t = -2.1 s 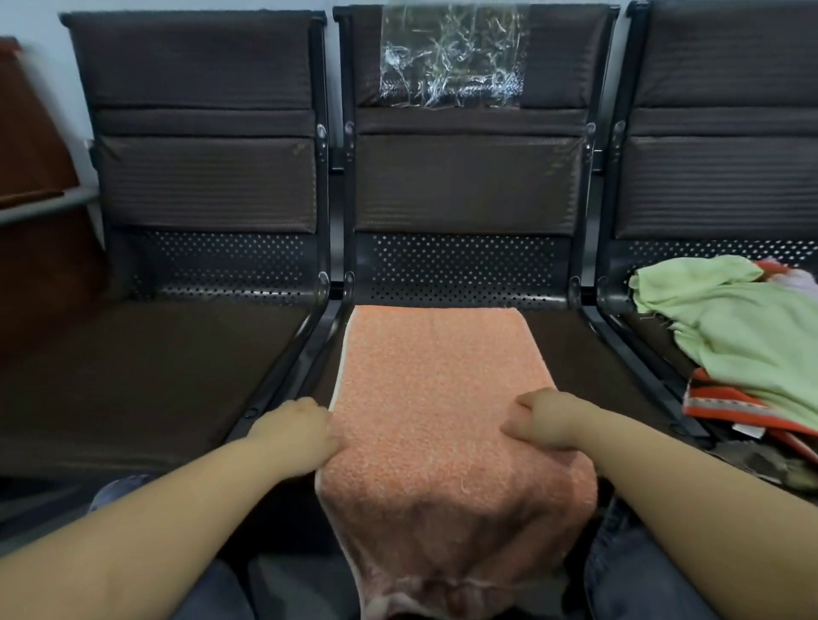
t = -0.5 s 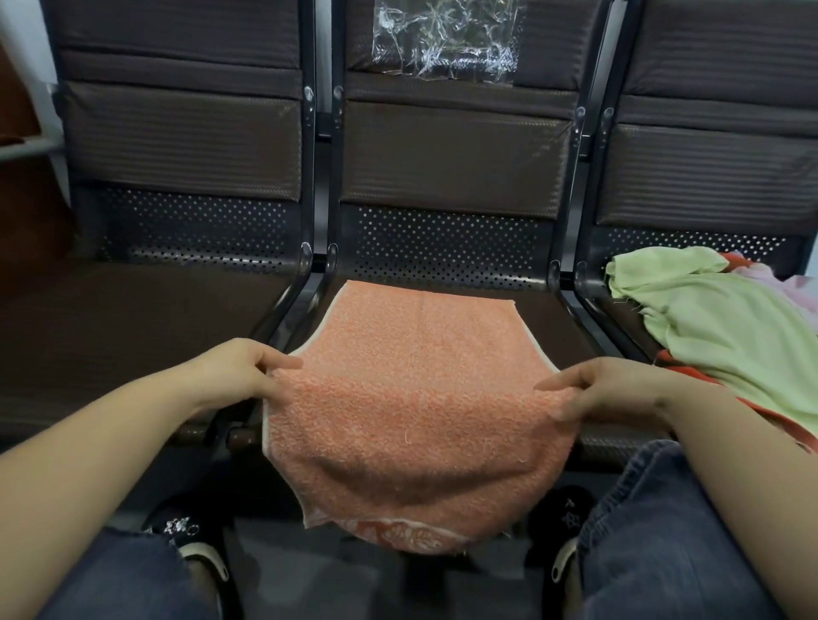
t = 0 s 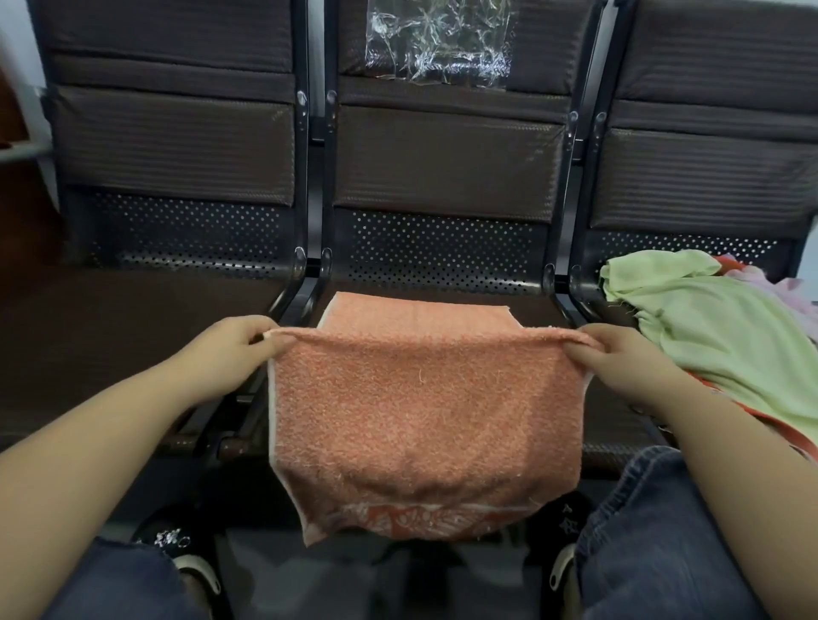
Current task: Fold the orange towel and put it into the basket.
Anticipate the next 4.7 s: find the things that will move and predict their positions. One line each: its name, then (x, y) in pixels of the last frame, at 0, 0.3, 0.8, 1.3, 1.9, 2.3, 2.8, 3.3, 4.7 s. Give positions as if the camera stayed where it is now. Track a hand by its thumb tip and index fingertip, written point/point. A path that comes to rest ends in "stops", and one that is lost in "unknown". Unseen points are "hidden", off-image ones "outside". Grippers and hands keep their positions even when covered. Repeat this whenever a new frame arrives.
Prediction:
orange towel: (426, 390) (425, 401) (425, 411) (412, 427) (384, 470) (391, 543) (403, 530) (423, 424) (413, 348)
left hand: (294, 336)/(293, 353) (307, 339)/(298, 368) (341, 300)/(342, 313) (399, 340)/(392, 360) (324, 389)/(307, 420) (247, 476)/(244, 500) (261, 451)/(250, 479) (295, 340)/(282, 364) (314, 385)/(287, 362)
right hand: (562, 343)/(558, 357) (559, 339)/(559, 347) (523, 325)/(526, 331) (432, 342)/(433, 343) (454, 413)/(458, 437) (525, 480)/(529, 498) (554, 462)/(561, 483) (548, 360)/(550, 379) (494, 381)/(522, 340)

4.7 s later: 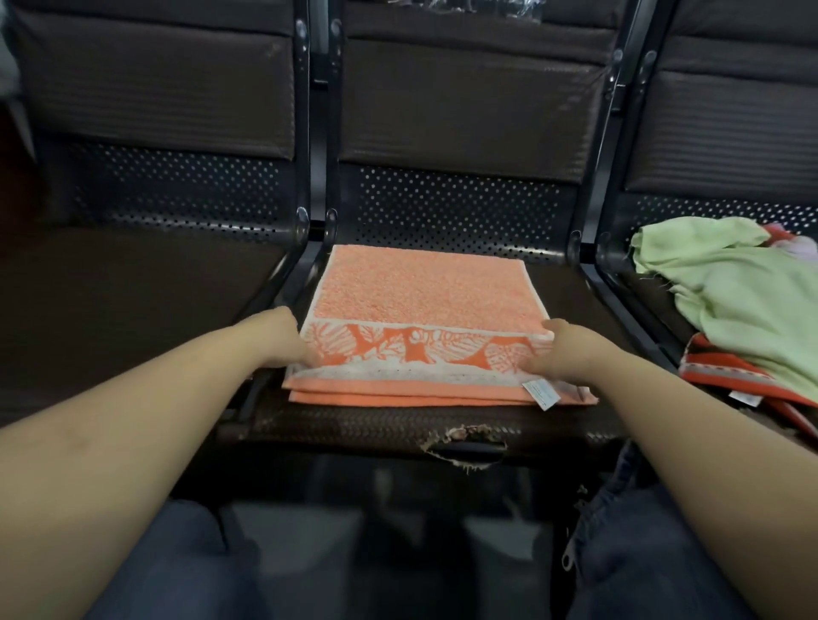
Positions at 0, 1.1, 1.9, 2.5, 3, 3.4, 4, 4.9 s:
orange towel: (429, 323) (436, 328) (437, 323) (431, 358) (429, 321) (429, 326) (420, 396) (436, 481)
left hand: (321, 363)/(290, 336) (305, 361)/(311, 373) (287, 361)/(300, 359) (200, 322)/(258, 293) (347, 312)/(350, 294) (393, 323)/(398, 308) (288, 380)/(321, 378) (263, 432)/(289, 444)
right hand: (519, 362)/(549, 316) (566, 369)/(573, 384) (595, 351)/(579, 335) (672, 317)/(600, 297) (521, 312)/(518, 304) (468, 319)/(467, 314) (544, 378)/(532, 378) (599, 444)/(596, 454)

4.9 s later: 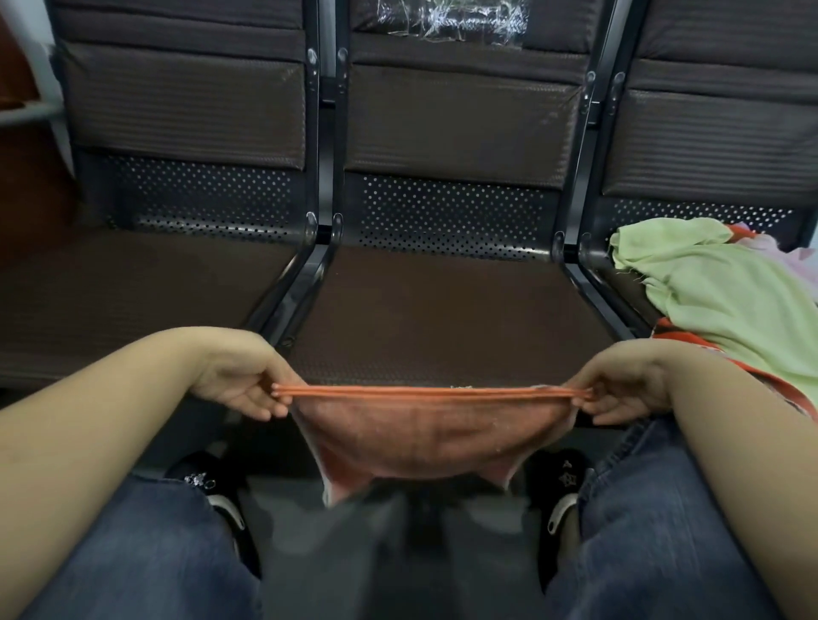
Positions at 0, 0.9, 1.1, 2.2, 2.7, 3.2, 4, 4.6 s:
orange towel: (428, 430) (429, 346) (425, 333) (425, 362) (424, 363) (415, 367) (418, 345) (429, 343)
left hand: (284, 390)/(305, 401) (314, 242)/(325, 226) (315, 228)/(322, 212) (292, 391)/(307, 383) (387, 365)/(385, 336) (352, 354)/(326, 316) (382, 344)/(356, 309) (311, 393)/(324, 345)
right hand: (566, 400)/(563, 407) (549, 257)/(551, 243) (538, 247)/(546, 231) (565, 379)/(558, 385) (422, 356)/(436, 323) (471, 343)/(506, 322) (432, 337)/(472, 315) (321, 376)/(328, 333)

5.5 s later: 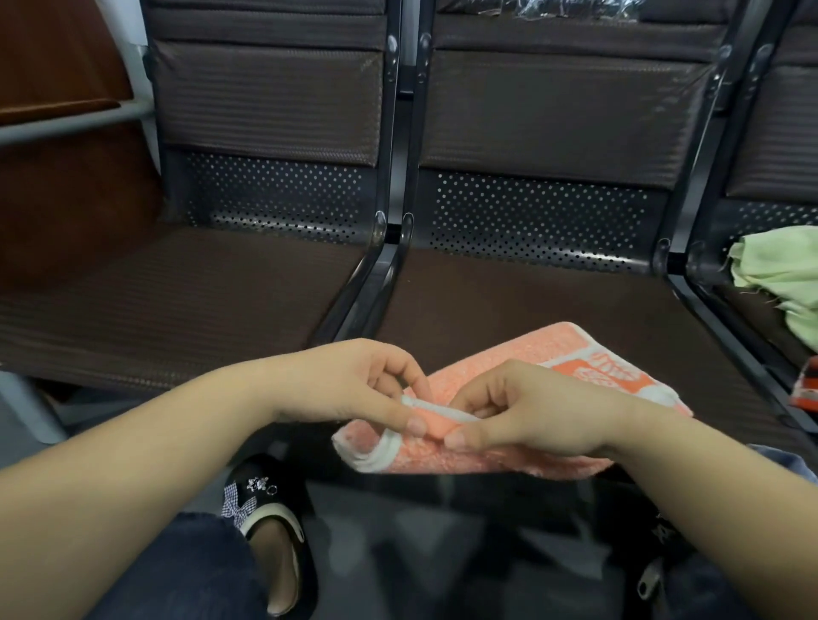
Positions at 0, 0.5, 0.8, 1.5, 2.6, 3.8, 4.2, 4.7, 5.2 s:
orange towel: (514, 404) (496, 390) (515, 389) (575, 367) (570, 389) (518, 413) (519, 414) (510, 382) (649, 352)
left hand: (417, 442)/(428, 411) (410, 414)/(388, 395) (454, 365)/(411, 374) (531, 325)/(512, 323) (521, 330)/(488, 335) (507, 333)/(494, 338) (461, 362)/(437, 367) (462, 337)/(462, 342) (574, 327)/(603, 274)
right hand: (437, 444)/(445, 445) (504, 358)/(503, 371) (510, 349)/(498, 344) (645, 324)/(646, 335) (642, 349)/(649, 358) (563, 375)/(553, 387) (558, 365)/(562, 379) (562, 364)/(578, 354) (724, 360)/(717, 299)

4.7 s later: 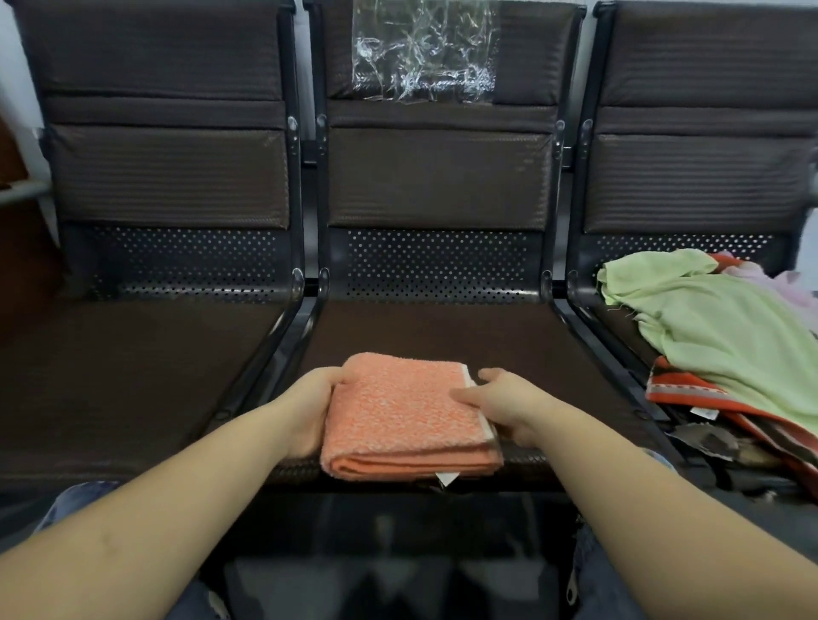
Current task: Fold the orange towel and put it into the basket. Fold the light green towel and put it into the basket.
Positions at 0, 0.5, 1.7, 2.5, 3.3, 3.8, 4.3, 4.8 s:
orange towel: (409, 417) (502, 374) outside outside outside outside hidden hidden
light green towel: (718, 327) (718, 327) (718, 327) (718, 327) (718, 327) (718, 327) (718, 327) (737, 345)
left hand: (359, 381)/(365, 385) (446, 360)/(460, 314) outside outside outside (816, 466)/(801, 407) (781, 396)/(761, 362) (779, 371)/(767, 383)
right hand: (450, 393)/(469, 381) (554, 373)/(546, 324) outside outside outside outside (811, 402)/(815, 389) (795, 407)/(801, 430)

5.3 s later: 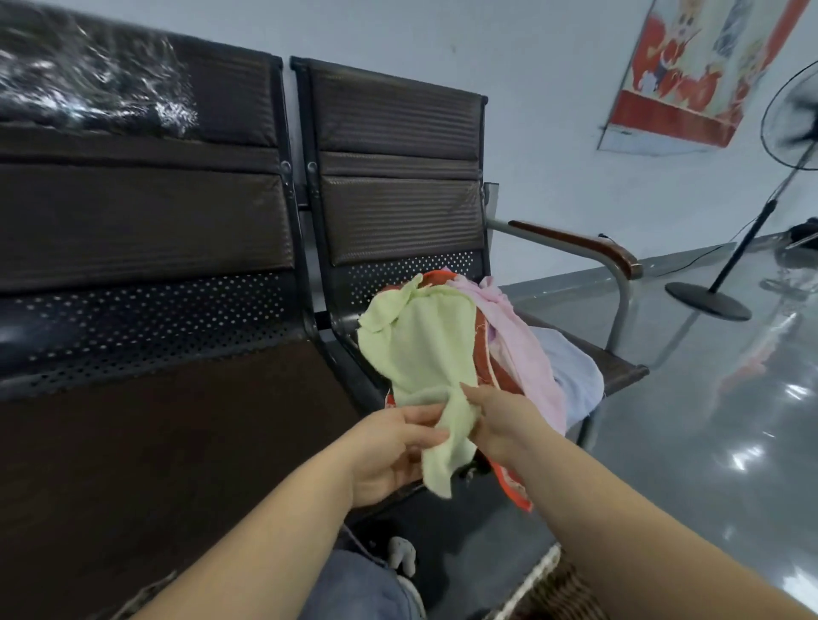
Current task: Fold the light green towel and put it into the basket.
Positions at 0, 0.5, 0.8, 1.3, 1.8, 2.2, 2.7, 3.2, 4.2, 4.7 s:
light green towel: (428, 364) (279, 423) (181, 521) (159, 534) (160, 601) outside outside outside outside outside
left hand: (447, 437)/(464, 414) (183, 413)/(213, 416) (32, 611)/(76, 591) (68, 500)/(99, 510) (44, 558)/(101, 553) outside/(23, 553) outside outside outside outside
right hand: (451, 388)/(453, 390) (182, 435)/(167, 422) (171, 456)/(188, 460) outside (59, 593)/(95, 539) outside outside/(20, 559) outside outside (257, 523)/(281, 521)

